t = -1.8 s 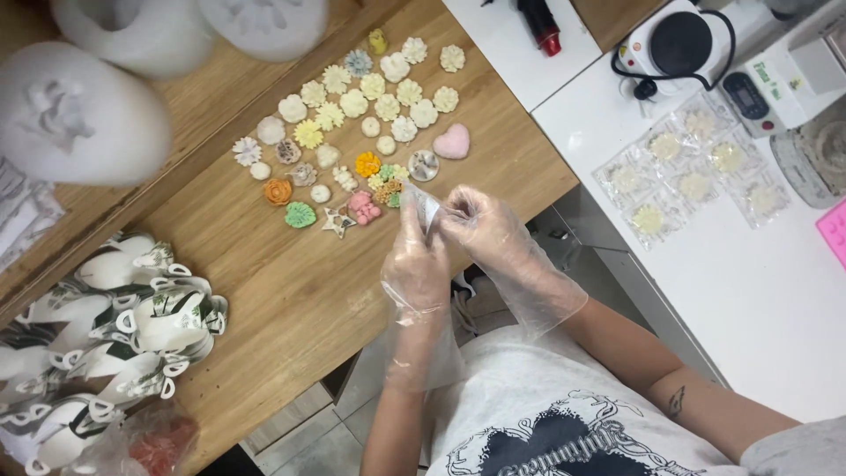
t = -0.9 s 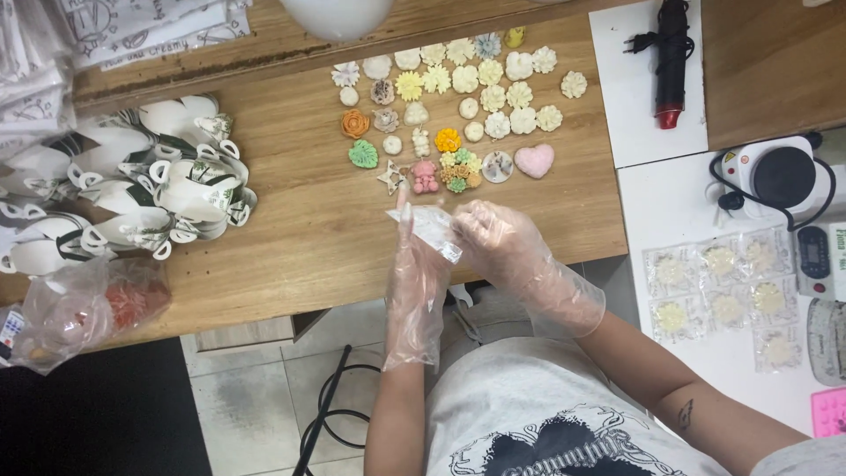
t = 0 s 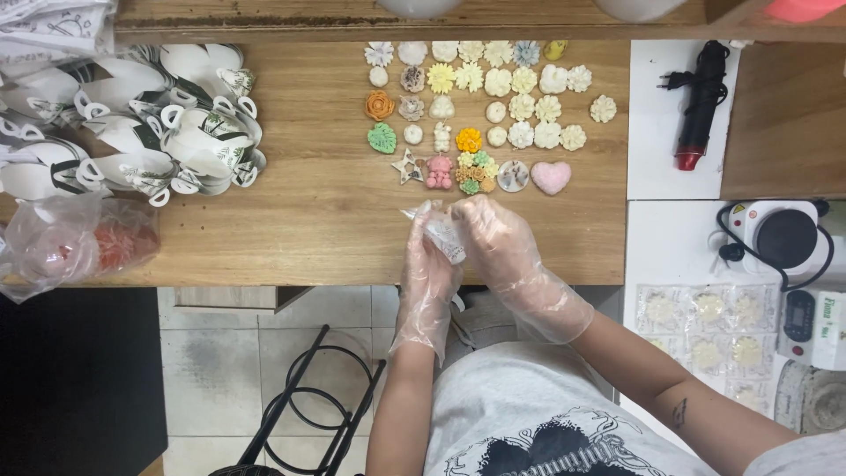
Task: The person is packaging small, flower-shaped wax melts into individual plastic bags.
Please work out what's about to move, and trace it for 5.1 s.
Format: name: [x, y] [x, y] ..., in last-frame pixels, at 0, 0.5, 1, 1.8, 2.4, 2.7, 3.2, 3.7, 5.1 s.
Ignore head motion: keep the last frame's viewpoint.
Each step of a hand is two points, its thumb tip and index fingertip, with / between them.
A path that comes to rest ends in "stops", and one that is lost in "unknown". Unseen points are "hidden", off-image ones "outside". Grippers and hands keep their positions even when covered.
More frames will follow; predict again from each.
printed clear plastic bag: [439, 230] [395, 249] [389, 251] [383, 250] [389, 249] [385, 240] [360, 207] [363, 189] [376, 157]
pale blue flower wax melt: [526, 53] [526, 53] hidden hidden hidden hidden [431, 250] [416, 218] [423, 163]
left hand: [421, 217]/[437, 206] [367, 230]/[383, 226] [353, 236]/[370, 221] [348, 237]/[362, 220] [353, 233]/[367, 217] [347, 224]/[367, 207] [324, 200]/[329, 164] [323, 207]/[313, 129] [365, 207]/[359, 169]
right hand: [461, 222]/[459, 215] [510, 115]/[506, 99] [508, 71]/[517, 66] [501, 71]/[522, 62] [495, 71]/[518, 28] [512, 46]/[517, 30] [448, 247]/[431, 238] [437, 240]/[434, 205] [443, 192]/[449, 181]

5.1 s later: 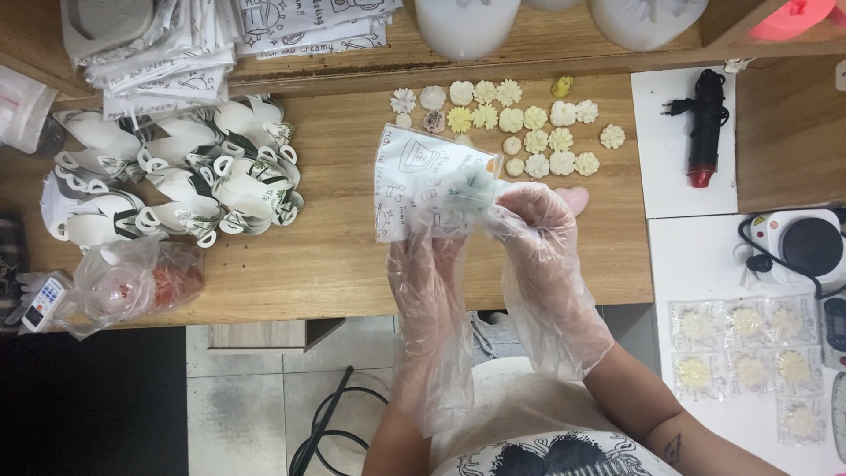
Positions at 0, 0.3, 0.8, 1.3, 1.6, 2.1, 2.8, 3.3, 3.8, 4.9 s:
printed clear plastic bag: [431, 185] [430, 187] [432, 191] [439, 196] [454, 204] [459, 241] [440, 234] [496, 270] [505, 289] [515, 302]
pale blue flower wax melt: [468, 189] [453, 196] [461, 203] [458, 197] [466, 203] [460, 239] [439, 244] [495, 275] [505, 292] [517, 307]
left hand: [424, 230]/[412, 197] [418, 228]/[413, 191] [436, 238]/[434, 205] [444, 246]/[460, 234] [457, 263]/[470, 256] [422, 234]/[441, 199] [441, 240]/[434, 226] [460, 262]/[438, 221] [465, 278]/[457, 240] [487, 289]/[490, 276]
right hand: [494, 213]/[499, 202] [492, 220]/[487, 197] [468, 226]/[463, 186] [476, 223]/[476, 202] [492, 224]/[474, 205] [494, 225]/[495, 226] [541, 191]/[505, 208] [519, 240]/[513, 214] [528, 253]/[510, 232] [533, 276]/[524, 268]

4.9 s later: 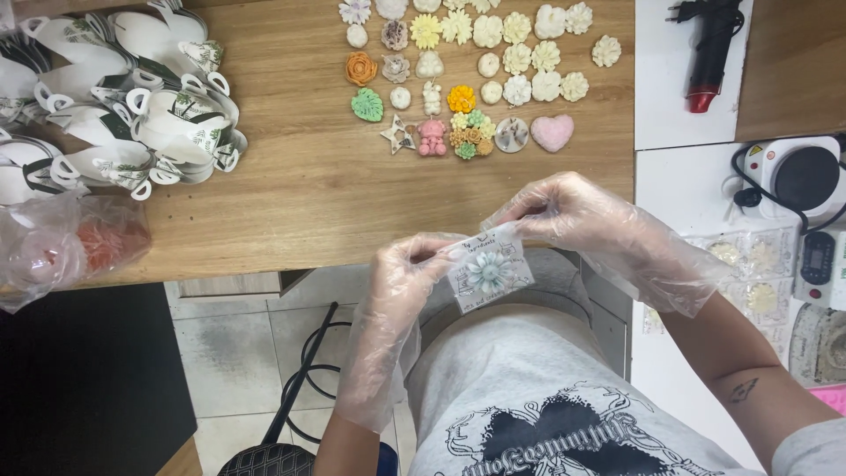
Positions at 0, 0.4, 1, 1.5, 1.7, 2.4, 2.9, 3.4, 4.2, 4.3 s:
printed clear plastic bag: [488, 266] [491, 240] [609, 276] [726, 339] [750, 356] [778, 354] [765, 330] [766, 331] outside outside
pale blue flower wax melt: [490, 271] [491, 252] [604, 282] [721, 342] [743, 358] [774, 356] [764, 331] [766, 331] outside outside
left hand: [458, 253]/[461, 239] [453, 223]/[466, 233] [591, 231]/[586, 247] [744, 294]/[726, 311] [761, 363]/[737, 363] [755, 356]/[748, 357] [729, 329]/[722, 329] [744, 350]/[729, 349] [752, 381]/[724, 369] [771, 433]/[730, 419]
right hand: [507, 238]/[498, 228] [515, 215]/[510, 217] [648, 266]/[625, 268] [731, 343]/[718, 344] [766, 366]/[749, 370] [785, 376]/[771, 380] [766, 354]/[755, 352] [763, 353]/[751, 353] outside outside

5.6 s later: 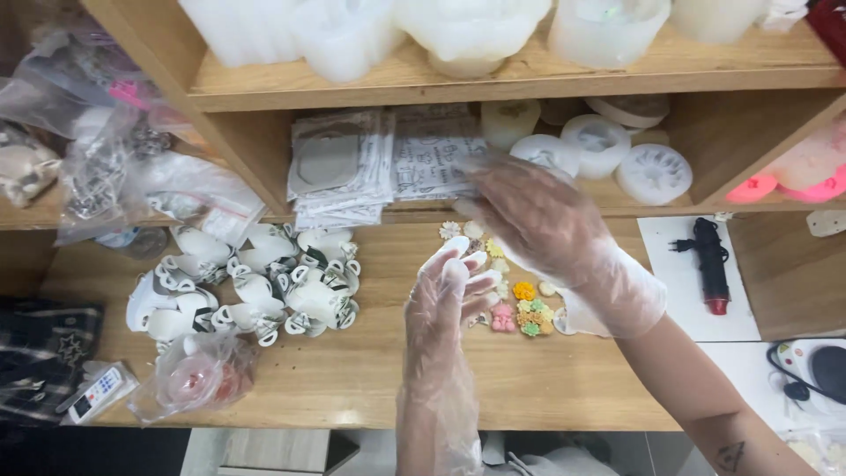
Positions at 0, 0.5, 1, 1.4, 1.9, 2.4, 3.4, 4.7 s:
printed clear plastic bag: [436, 159] [456, 131] [471, 137] [485, 255] [510, 272] [508, 284] [512, 282] [518, 280]
left hand: [458, 274]/[461, 252] [470, 250]/[474, 235] [466, 249]/[472, 232] [479, 301]/[473, 272] [505, 317]/[522, 289] [523, 317]/[508, 296] [525, 316]/[528, 303] [526, 315]/[522, 299]
right hand: [470, 208]/[477, 179] [476, 153]/[449, 116] [513, 140]/[515, 125] [568, 320]/[528, 302] [550, 288]/[547, 241] [550, 307]/[548, 269] [573, 307]/[570, 296] [566, 318]/[571, 293]

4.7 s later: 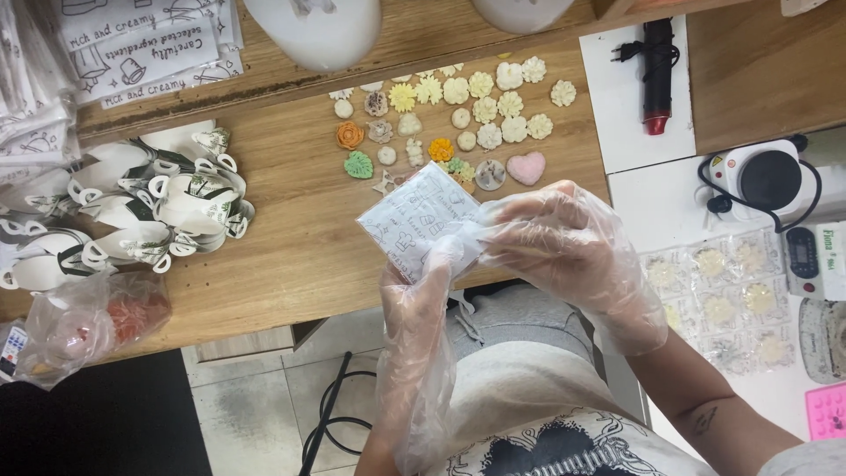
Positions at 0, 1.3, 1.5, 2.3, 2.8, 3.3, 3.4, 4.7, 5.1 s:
printed clear plastic bag: [423, 222] [434, 223] [437, 223] [453, 223] [452, 207] [468, 213] [465, 212] [461, 227] [454, 228]
left hand: [448, 252]/[444, 227] [463, 245]/[461, 226] [458, 247]/[455, 226] [455, 250]/[454, 233] [435, 223]/[430, 202] [450, 235]/[453, 218] [434, 224]/[444, 214] [444, 208]/[440, 173] [443, 219]/[432, 179]
right hand: [486, 262]/[486, 236] [483, 244]/[476, 214] [492, 221]/[492, 200] [506, 201]/[501, 199] [512, 213]/[503, 192] [507, 214]/[505, 203] [512, 212]/[514, 195] [494, 239]/[501, 214] [491, 247]/[489, 228]

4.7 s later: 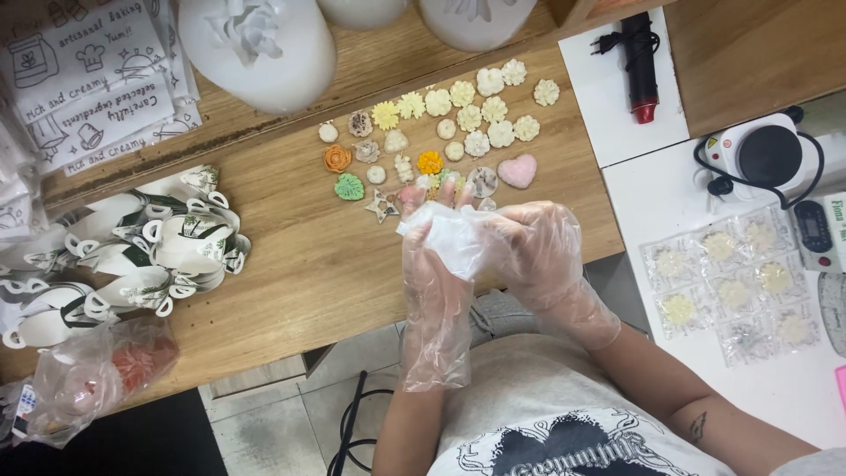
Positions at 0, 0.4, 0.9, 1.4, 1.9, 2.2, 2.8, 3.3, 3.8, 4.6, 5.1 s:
printed clear plastic bag: [447, 235] [440, 237] [442, 248] [460, 249] [457, 257] [430, 270] [354, 331] [337, 328] [325, 264] [346, 242] [372, 236]
cream flower wax melt: hidden hidden hidden hidden hidden hidden hidden hidden [404, 158] [388, 259] [389, 240]
left hand: [427, 218]/[421, 184] [429, 229]/[414, 190] [409, 218]/[412, 197] [443, 230]/[441, 210] [436, 240]/[428, 221] [395, 248]/[404, 237] [313, 333]/[321, 312] [294, 333]/[302, 308] [276, 265]/[288, 241] [310, 257]/[302, 201] [336, 232]/[339, 192]
right hand: [481, 243]/[483, 219] [478, 251]/[472, 233] [484, 263]/[474, 235] [474, 261]/[473, 238] [469, 262]/[462, 227] [452, 291]/[431, 233] [421, 49]/[425, 41] [419, 45]/[422, 30] [413, 160]/[401, 159] [407, 272]/[404, 243] [419, 257]/[422, 243]

